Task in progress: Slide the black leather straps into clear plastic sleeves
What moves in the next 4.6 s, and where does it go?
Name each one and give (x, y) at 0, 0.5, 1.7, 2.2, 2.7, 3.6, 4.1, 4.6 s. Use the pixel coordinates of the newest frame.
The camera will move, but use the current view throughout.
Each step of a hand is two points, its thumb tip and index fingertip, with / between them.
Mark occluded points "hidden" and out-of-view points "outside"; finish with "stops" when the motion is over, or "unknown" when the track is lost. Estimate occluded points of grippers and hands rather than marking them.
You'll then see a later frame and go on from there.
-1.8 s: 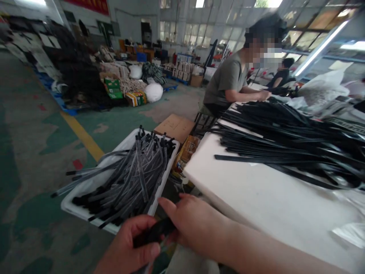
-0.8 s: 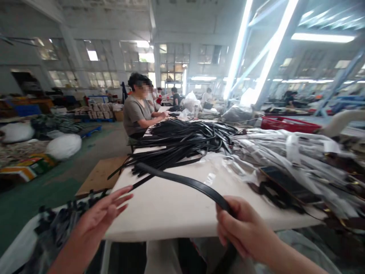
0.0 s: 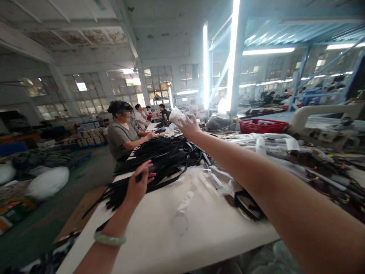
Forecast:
black leather strap: (165, 156) (193, 156) (198, 160) (203, 158) (191, 165) stops
clear plastic sleeve: hidden hidden hidden (168, 189) (161, 211) (157, 216) (154, 220) (153, 220)
left hand: (148, 166)/(151, 161) (174, 194)/(173, 189) unknown
right hand: (184, 136)/(177, 127) (170, 189)/(163, 179) (170, 198)/(169, 193) (184, 189)/(178, 179) (165, 196)/(167, 193) (176, 197)/(172, 198) (168, 205)/(173, 196) (170, 193)/(171, 196)

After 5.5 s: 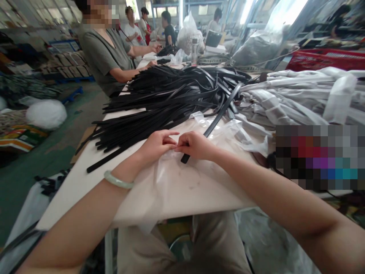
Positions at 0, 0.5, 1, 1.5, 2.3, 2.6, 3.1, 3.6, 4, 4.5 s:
black leather strap: (220, 116) (229, 119) (230, 117) (228, 113) (225, 106) (219, 106) (217, 108) (217, 111) (219, 112) (218, 109)
clear plastic sleeve: (160, 183) (166, 176) (164, 179) (161, 184) (167, 166) (163, 161) (160, 163) (164, 167) (163, 169) (160, 166)
left hand: (177, 147)/(180, 134) (175, 145)/(177, 138) (181, 147)/(180, 137) (180, 147)/(173, 140) (176, 146)/(176, 139) (175, 145)/(166, 148) (174, 148)/(165, 150) (175, 147)/(175, 149) (172, 147)/(171, 150) (171, 147)/(168, 139)
right hand: (176, 150)/(182, 152) (177, 146)/(182, 146) (177, 149)/(178, 146) (176, 150)/(181, 150) (178, 147)/(182, 148) (174, 148)/(178, 149) (170, 156)/(172, 150) (172, 154)/(177, 154) (171, 152)/(178, 150) (174, 139)/(179, 146)

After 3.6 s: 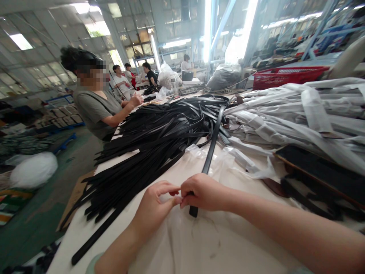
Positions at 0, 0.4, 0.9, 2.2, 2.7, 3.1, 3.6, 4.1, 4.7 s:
black leather strap: (213, 145) (216, 146) (214, 145) (212, 140) (215, 135) (211, 144) (211, 146) stops
clear plastic sleeve: (174, 232) (173, 235) (169, 232) (123, 178) (134, 196) (150, 218) (163, 226) (161, 227) (166, 233)
left hand: (181, 199)/(181, 201) (177, 198)/(177, 204) (176, 200)/(171, 189) (44, 180)/(35, 191) unknown
right hand: (180, 206)/(185, 204) (177, 205)/(185, 198) (178, 188)/(185, 193) (189, 171)/(193, 178) (183, 165)/(188, 171) (174, 190)/(177, 187) (178, 199)/(173, 195) (172, 203)/(180, 201) (170, 207)/(187, 207)

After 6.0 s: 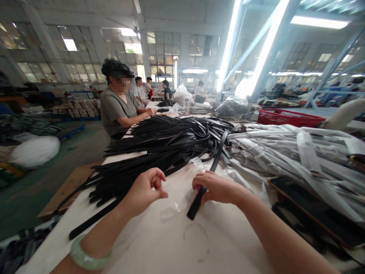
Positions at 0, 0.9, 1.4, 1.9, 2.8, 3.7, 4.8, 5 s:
black leather strap: (217, 156) (220, 155) (220, 154) (219, 155) (217, 160) (204, 174) (170, 185) (160, 181)
clear plastic sleeve: (140, 221) (143, 218) (142, 215) (142, 218) (144, 212) (126, 203) (102, 205) (97, 201)
left hand: (168, 195)/(165, 183) (169, 194)/(166, 184) (169, 193)/(164, 183) (170, 193)/(165, 185) (168, 195)/(170, 190) (170, 192)/(176, 185) (160, 184)/(156, 187) (158, 181)/(154, 186)
right hand: (201, 204)/(194, 193) (190, 182)/(192, 185) (190, 181)/(191, 184) (190, 184)/(190, 187) (187, 188)/(192, 193) (180, 193)/(182, 194) (178, 188)/(177, 184) (182, 184)/(183, 185)

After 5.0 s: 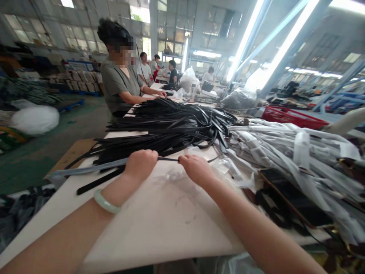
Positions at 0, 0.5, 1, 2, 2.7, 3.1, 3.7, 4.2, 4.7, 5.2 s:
black leather strap: (160, 158) (133, 166) (127, 173) outside hidden hidden hidden hidden hidden hidden
clear plastic sleeve: (103, 167) (111, 169) (116, 173) outside hidden hidden hidden hidden hidden hidden
clear plastic sleeve: hidden hidden hidden (180, 183) (181, 180) (175, 178) (169, 187) (159, 177) (165, 170) (159, 176)
black leather strap: hidden hidden hidden hidden hidden hidden hidden (187, 156) (197, 155) (196, 155)
left hand: (159, 158)/(154, 162) (162, 165)/(161, 167) (166, 170)/(168, 163) outside (178, 164)/(174, 166) (176, 164)/(168, 154) (161, 170)/(153, 162) (143, 159)/(134, 150) (150, 164)/(148, 153) (155, 167)/(160, 158)
right hand: (180, 163)/(181, 164) (173, 171)/(175, 171) (167, 172)/(169, 172) (172, 188)/(169, 176) (173, 173)/(179, 174) (169, 169)/(176, 173) (165, 161)/(161, 154) (164, 161)/(165, 161) (173, 160)/(170, 160) (169, 167)/(168, 168)

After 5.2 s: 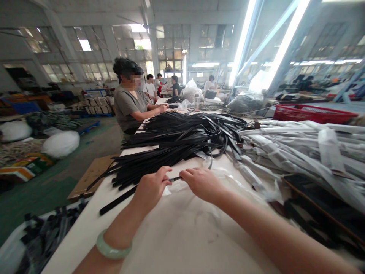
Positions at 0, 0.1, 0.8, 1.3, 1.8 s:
clear plastic sleeve: (174, 190) (178, 193) (130, 194) (113, 197) (102, 210)
black leather strap: (208, 166) (206, 167) (187, 172) (180, 175) (170, 179)
left hand: (169, 181)/(173, 172) (171, 181)/(175, 175) (167, 177)/(171, 169) (168, 177)/(170, 163) (157, 190)/(152, 181)
right hand: (182, 181)/(182, 181) (178, 185)/(177, 182) (188, 176)/(189, 177) (190, 175)/(191, 178) (184, 179)/(188, 181)

